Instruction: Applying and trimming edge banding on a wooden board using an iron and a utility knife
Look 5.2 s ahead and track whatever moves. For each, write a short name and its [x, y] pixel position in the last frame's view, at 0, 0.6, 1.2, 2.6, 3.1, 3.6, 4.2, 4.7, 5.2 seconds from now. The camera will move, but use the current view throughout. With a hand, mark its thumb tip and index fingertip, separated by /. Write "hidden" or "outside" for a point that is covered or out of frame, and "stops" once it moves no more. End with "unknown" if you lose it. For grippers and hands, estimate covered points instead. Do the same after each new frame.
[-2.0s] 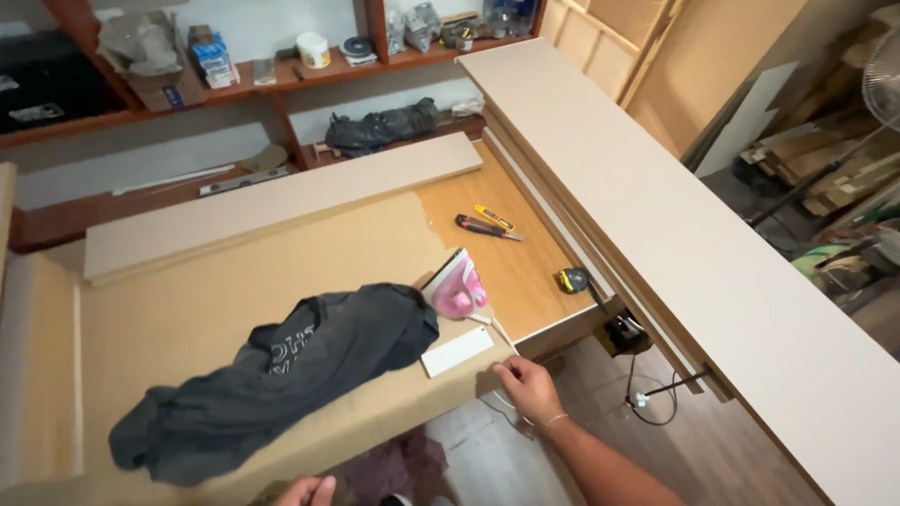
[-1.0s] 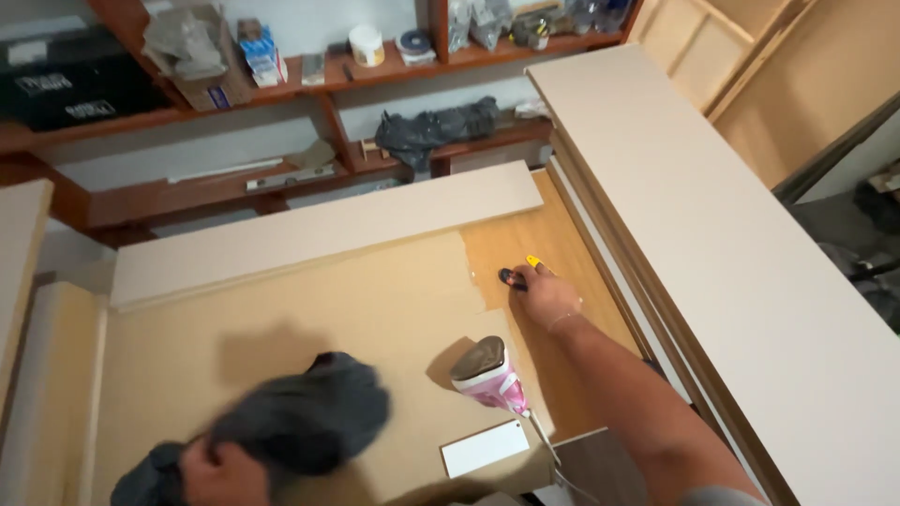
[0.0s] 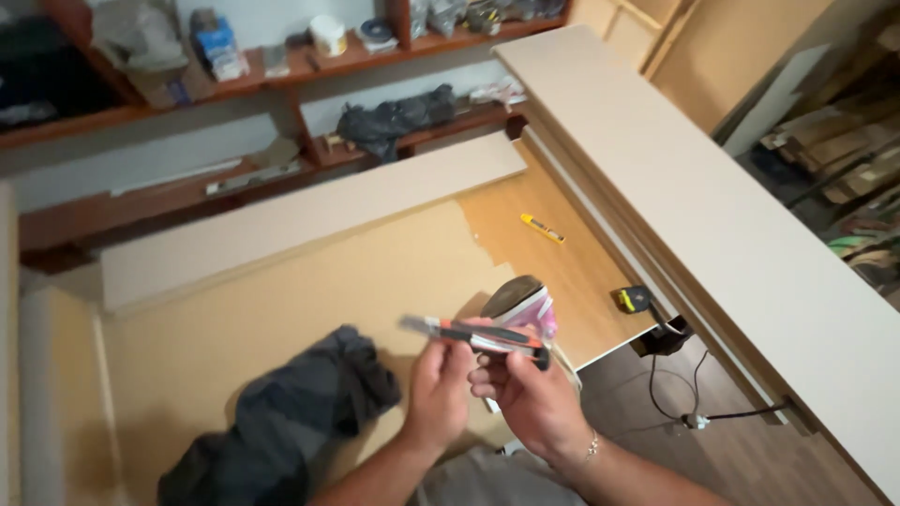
black and orange utility knife: [478, 336] [411, 344] [271, 315] [419, 400] [422, 399] [427, 408] [424, 414] stops
small black knife end cap: [541, 358] [435, 381] [452, 409] [431, 372] [433, 374] [437, 389] [442, 391] [438, 389] [432, 396]
short knife blade: [412, 323] [364, 300] hidden hidden hidden hidden hidden hidden hidden
left hand: [463, 344]/[475, 320] [384, 326]/[410, 330] [232, 290]/[284, 302] [427, 402]/[429, 422] [427, 407]/[432, 416] [427, 419]/[429, 438] [432, 418]/[422, 436] [429, 415]/[423, 434] [427, 405]/[426, 458]
right hand: [519, 354]/[497, 346] [438, 369]/[436, 409] [446, 385]/[461, 426] [432, 360]/[444, 374] [437, 360]/[443, 373] [438, 374]/[445, 393] [448, 372]/[448, 390] [444, 369]/[448, 388] [430, 387]/[443, 409]

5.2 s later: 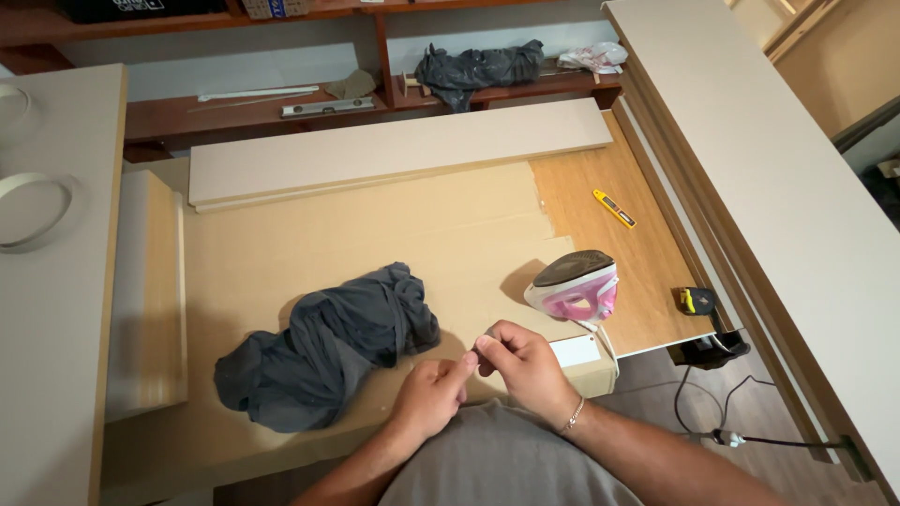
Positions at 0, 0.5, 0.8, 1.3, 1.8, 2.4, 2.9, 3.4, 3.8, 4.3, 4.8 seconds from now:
black and orange utility knife: [465, 364] [451, 361] [444, 343] [435, 338] [438, 334] [458, 338] [438, 325] [444, 343] [438, 345] [384, 317] [462, 336]
small black knife end cap: [480, 347] [497, 337] [506, 332] stops
black knife slider: hidden hidden hidden hidden hidden hidden hidden hidden hidden [463, 406] [505, 354]
left hand: [472, 354]/[461, 403] [451, 331]/[466, 332] [438, 326]/[453, 303] [431, 338]/[456, 336] [457, 351]/[465, 335] [462, 341]/[487, 333] [425, 311]/[461, 323] [431, 310]/[455, 332] [428, 317]/[451, 319] [364, 299]/[401, 311] [465, 336]/[459, 337]
right hand: [479, 338]/[488, 361] [488, 326]/[475, 329] [454, 387]/[452, 402] [467, 368]/[464, 394] [474, 363]/[464, 389] [466, 342]/[462, 371] [462, 353]/[459, 372] [437, 405]/[449, 350] [436, 389]/[454, 370] [450, 388]/[457, 388] [491, 346]/[501, 347]

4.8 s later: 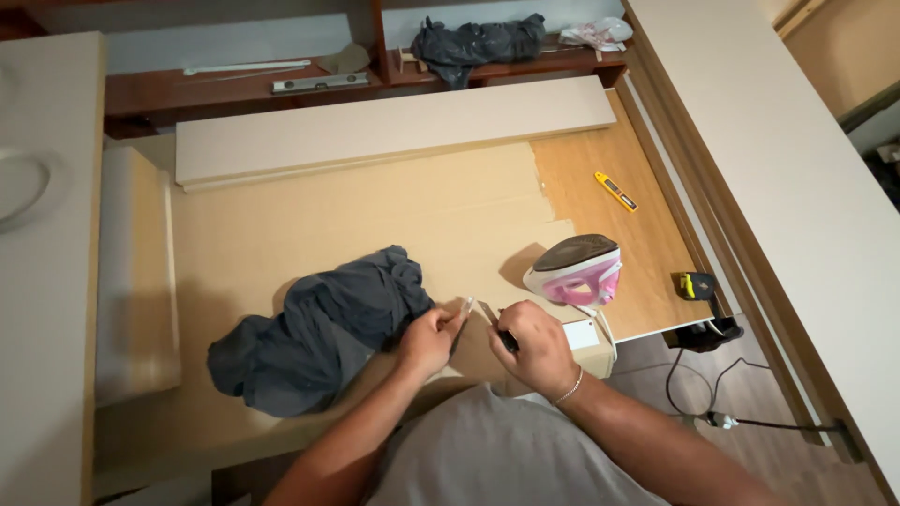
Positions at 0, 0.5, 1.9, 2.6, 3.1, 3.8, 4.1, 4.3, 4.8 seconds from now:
dark grey T-shirt: [321, 332] [321, 332] [321, 332] [314, 329] [296, 315] stops
black and orange utility knife: [460, 318] [437, 315] stops
short knife blade: [484, 309] [487, 340] hidden [459, 343] stops
yellow spare blade case: [616, 191] [616, 191] [625, 185] [700, 183] [463, 333] [431, 355] [423, 354] [420, 353] [411, 353]
left hand: [462, 317]/[456, 319] [486, 315]/[491, 328] [457, 346]/[447, 348] [420, 321]/[412, 309] [409, 318]/[411, 311] [429, 369]/[432, 364] [422, 363]/[426, 361] [417, 358]/[421, 358] [412, 365]/[414, 358]
right hand: [490, 328]/[500, 329] [498, 337]/[503, 333] [616, 208]/[625, 208] [687, 224]/[689, 220] [478, 360]/[483, 345] [451, 374]/[454, 361] [446, 370]/[448, 354] [444, 370]/[445, 353] [441, 380]/[443, 378]

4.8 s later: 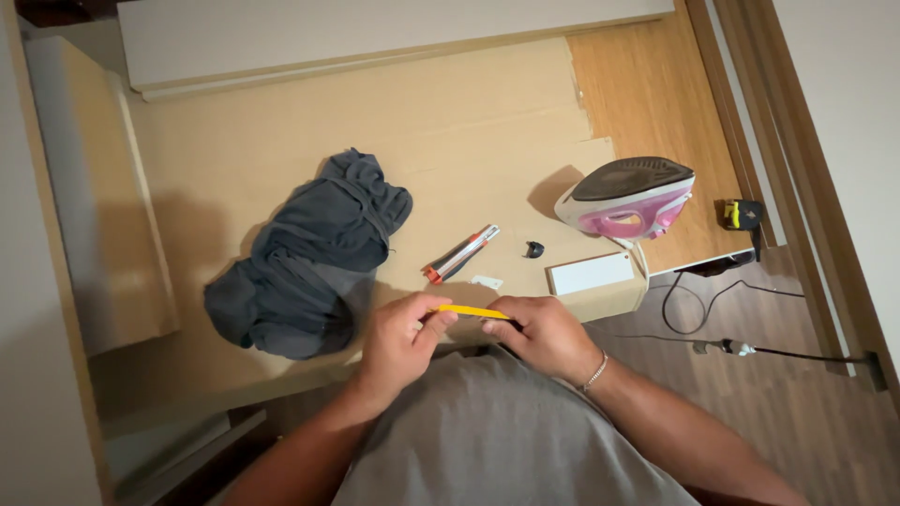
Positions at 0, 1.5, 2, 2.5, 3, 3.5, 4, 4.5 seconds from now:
yellow spare blade case: [474, 311] [484, 301] [489, 306] [494, 292] [491, 288] [477, 294] [481, 291] [489, 303]
left hand: [452, 311]/[452, 303] [461, 292]/[459, 288] [453, 288]/[451, 293] [472, 296]/[465, 278] [476, 305]/[471, 306] [447, 313]/[449, 312] [443, 307]/[441, 301] [465, 312]/[457, 309]
right hand: [484, 325]/[484, 323] [499, 324]/[477, 308] [492, 326]/[476, 303] [506, 313]/[487, 299] [497, 305]/[480, 293] [488, 287]/[484, 295] [494, 291]/[486, 288] [501, 309]/[488, 296]

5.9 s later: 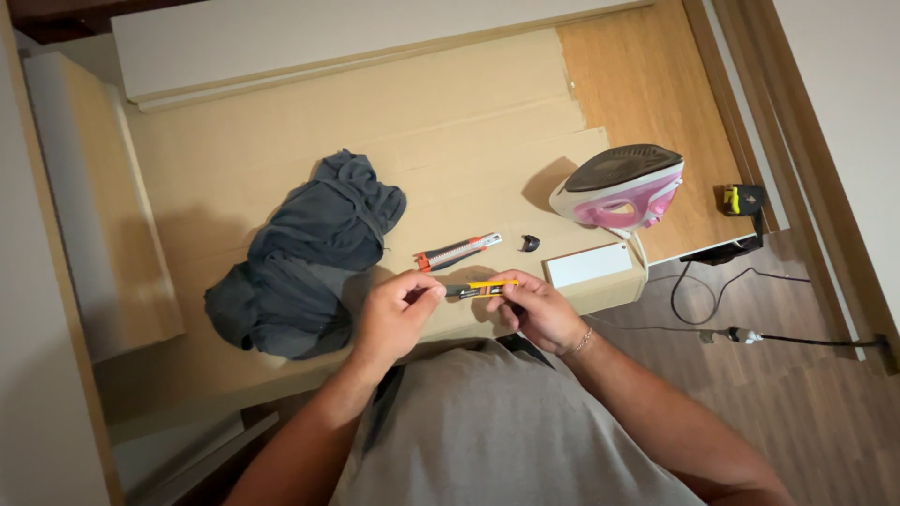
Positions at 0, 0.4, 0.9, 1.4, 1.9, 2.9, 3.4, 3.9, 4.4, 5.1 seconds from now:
yellow spare blade case: [485, 288] [469, 324] [473, 316] [471, 321] [469, 334] [471, 329] [472, 327] [474, 326] [484, 331] [497, 336]
left hand: [439, 291]/[442, 291] [446, 287]/[441, 287] [451, 289]/[454, 279] [457, 294]/[460, 293] [465, 301]/[464, 308] [472, 315]/[467, 311] [464, 289]/[468, 292] [466, 287]/[468, 294] [471, 290]/[477, 282] [489, 330]/[485, 286]
right hand: [505, 287]/[491, 283] [478, 337]/[474, 330] [471, 331]/[472, 324] [469, 337]/[470, 330] [474, 292]/[473, 287] [479, 283]/[481, 285] [475, 289]/[476, 292] [478, 288]/[476, 288] [488, 283]/[489, 288] [493, 285]/[494, 292]

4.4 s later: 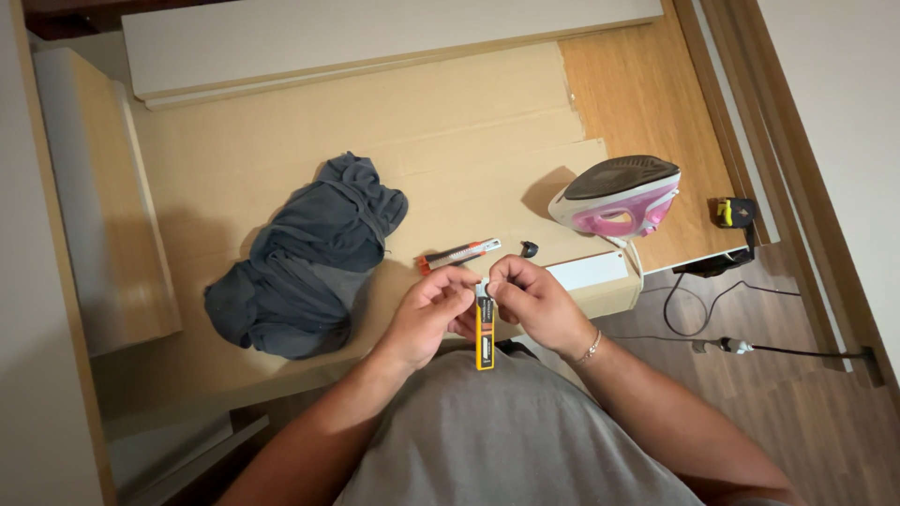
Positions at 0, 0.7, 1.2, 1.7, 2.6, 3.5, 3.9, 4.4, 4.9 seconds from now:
yellow spare blade case: [485, 335] [497, 340] [500, 347] [477, 303] [436, 235] stops
long silver knife blade: [482, 290] [488, 294] [503, 287] [538, 245] [493, 261] [439, 279] [407, 296] [334, 332] [313, 316]
left hand: [473, 294]/[478, 286] [490, 334]/[487, 291] [498, 339]/[496, 300] [467, 300]/[462, 259] [485, 289]/[483, 287] [343, 306]/[337, 314] [258, 302]/[277, 312] [287, 309]/[309, 328] [290, 308]/[311, 324]
right hand: [490, 288]/[491, 292] [495, 290]/[497, 296] [513, 265]/[515, 267] [556, 220]/[559, 226] [512, 238]/[514, 239] [458, 257]/[462, 260] [419, 273]/[424, 275] [339, 306]/[341, 306] [310, 291]/[313, 285]

